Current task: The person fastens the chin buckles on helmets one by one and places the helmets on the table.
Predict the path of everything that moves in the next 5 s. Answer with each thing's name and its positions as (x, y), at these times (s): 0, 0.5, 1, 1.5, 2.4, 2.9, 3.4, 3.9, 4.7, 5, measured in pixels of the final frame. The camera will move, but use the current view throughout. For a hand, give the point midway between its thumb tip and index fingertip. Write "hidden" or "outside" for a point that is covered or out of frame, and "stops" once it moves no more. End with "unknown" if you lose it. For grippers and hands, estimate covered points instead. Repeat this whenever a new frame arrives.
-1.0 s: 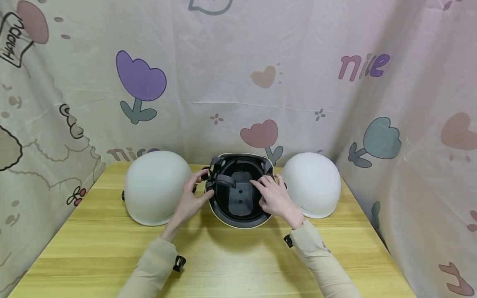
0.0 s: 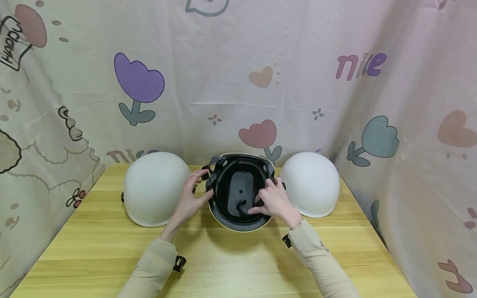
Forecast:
left hand: (205, 182) (205, 182) (206, 181) (206, 182) (208, 185) (206, 185) (199, 181) (202, 185) (194, 170) (198, 172)
right hand: (248, 211) (252, 210) (258, 204) (251, 211) (248, 193) (248, 191) (253, 180) (251, 182) (253, 183) (255, 176)

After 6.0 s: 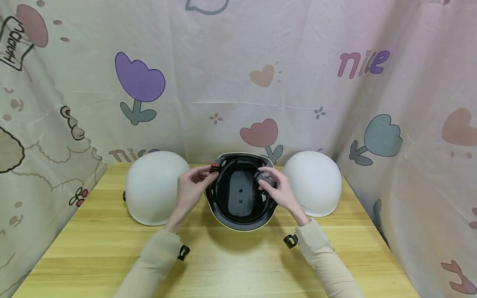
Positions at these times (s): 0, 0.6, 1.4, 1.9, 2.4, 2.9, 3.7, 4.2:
left hand: (210, 173) (221, 169) (230, 178) (228, 174) (229, 181) (228, 185) (226, 187) (226, 181)

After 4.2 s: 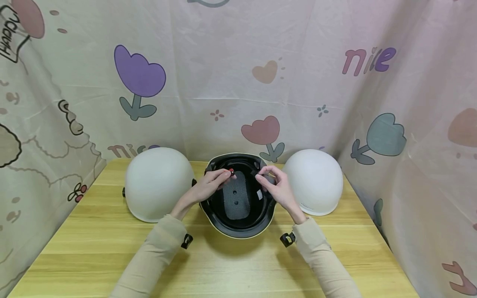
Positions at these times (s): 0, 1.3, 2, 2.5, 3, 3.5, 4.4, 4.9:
left hand: (227, 179) (227, 188) (227, 191) (228, 192) (228, 195) (228, 195) (230, 193) (228, 186)
right hand: (254, 177) (247, 182) (245, 185) (244, 186) stops

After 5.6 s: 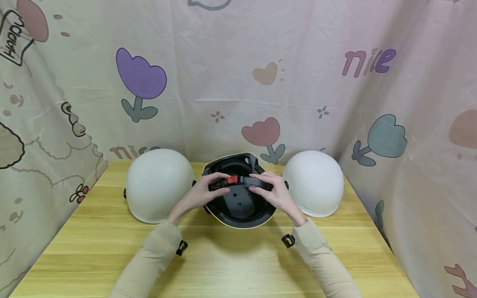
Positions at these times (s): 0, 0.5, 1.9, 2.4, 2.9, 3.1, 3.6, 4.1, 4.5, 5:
left hand: (225, 185) (220, 182) (199, 188) (203, 192) (205, 189) (203, 186) (202, 180) (208, 182) (212, 182) (214, 179)
right hand: (245, 184) (248, 180) (255, 188) (256, 184) (259, 183) (260, 183) (253, 190) (257, 187) (257, 183) (241, 176)

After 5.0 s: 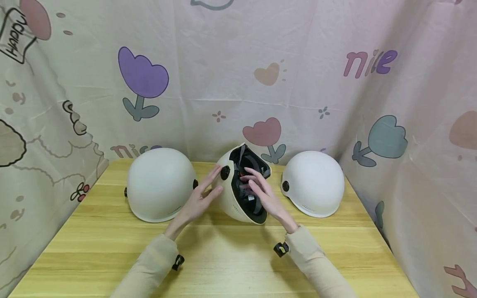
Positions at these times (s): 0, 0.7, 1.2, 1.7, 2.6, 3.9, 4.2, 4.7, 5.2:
cream helmet with chin strap: (243, 185) (245, 185) (243, 186) (238, 185) (231, 186) (230, 187) (232, 187) (236, 186) (237, 186)
left hand: (216, 178) (221, 179) (220, 178) (215, 176) (208, 169) (205, 168) (205, 169) (209, 171) (211, 173)
right hand: (242, 175) (234, 170) (239, 172) (237, 174) (244, 167) (254, 178) (258, 176) (265, 172) (258, 175)

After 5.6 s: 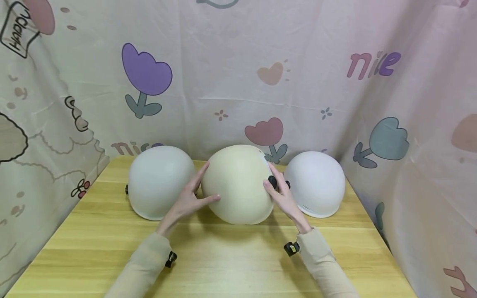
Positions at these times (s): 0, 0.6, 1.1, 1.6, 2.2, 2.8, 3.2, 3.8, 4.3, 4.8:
left hand: (207, 180) (207, 185) (208, 184) (209, 184) (211, 183) (212, 185) (212, 189) (204, 191) stops
right hand: (261, 173) (263, 172) (262, 175) (261, 176) (261, 180) (257, 184) (256, 191) (258, 196) (256, 196) (253, 189)

